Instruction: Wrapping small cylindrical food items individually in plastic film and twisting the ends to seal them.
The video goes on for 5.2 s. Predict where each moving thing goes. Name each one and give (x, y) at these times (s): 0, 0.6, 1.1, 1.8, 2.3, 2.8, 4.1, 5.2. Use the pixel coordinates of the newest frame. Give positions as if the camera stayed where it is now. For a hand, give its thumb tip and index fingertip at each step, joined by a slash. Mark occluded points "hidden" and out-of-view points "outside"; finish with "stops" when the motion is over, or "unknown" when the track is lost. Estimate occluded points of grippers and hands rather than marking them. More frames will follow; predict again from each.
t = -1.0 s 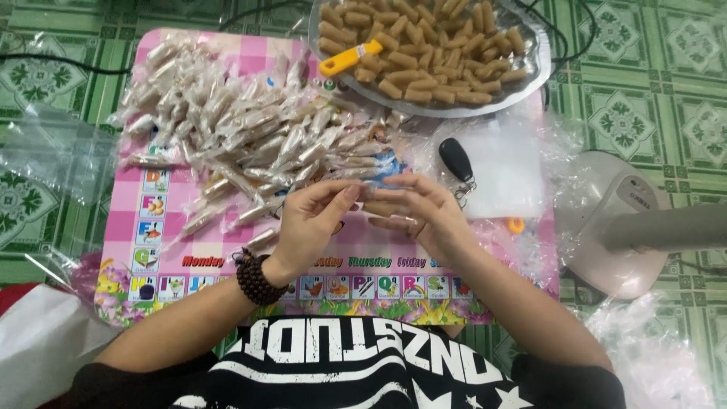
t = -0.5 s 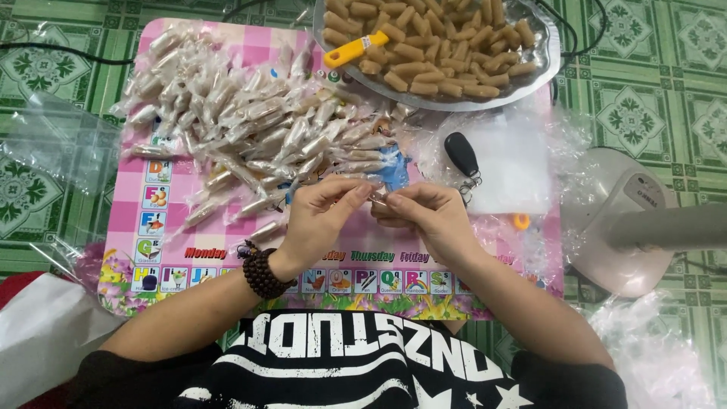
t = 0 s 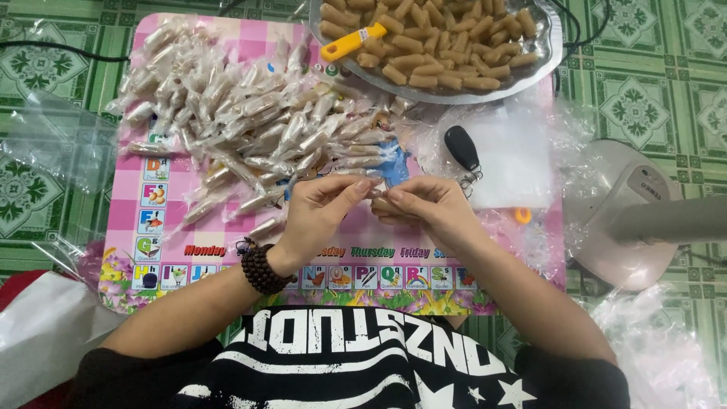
left hand: (368, 182)/(377, 183) (370, 194)/(377, 158) (377, 196)/(381, 187) (384, 208)/(379, 205) (378, 210)/(380, 208) (374, 196)/(378, 190) (364, 185)/(369, 180) (353, 179)/(369, 186)
right hand: (394, 195)/(387, 197) (395, 193)/(388, 193) (393, 193)/(384, 192) (388, 204)/(377, 199) (389, 210)/(376, 203) (392, 199)/(384, 196) (414, 183)/(404, 172) (414, 179)/(406, 163)

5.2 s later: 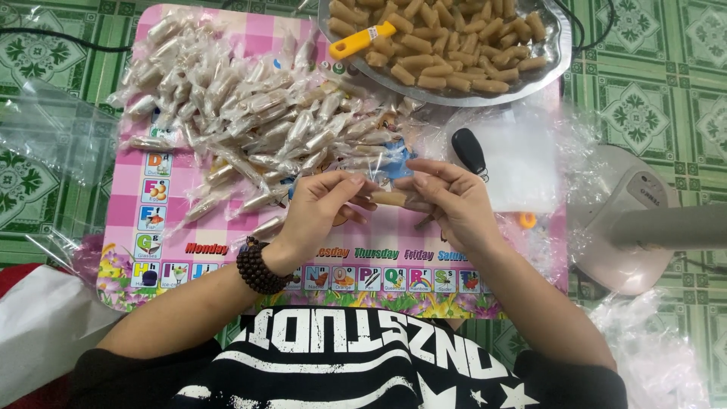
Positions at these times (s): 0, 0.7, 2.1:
left hand: (358, 178)/(374, 185) (355, 172)/(364, 166) (382, 208)/(372, 203)

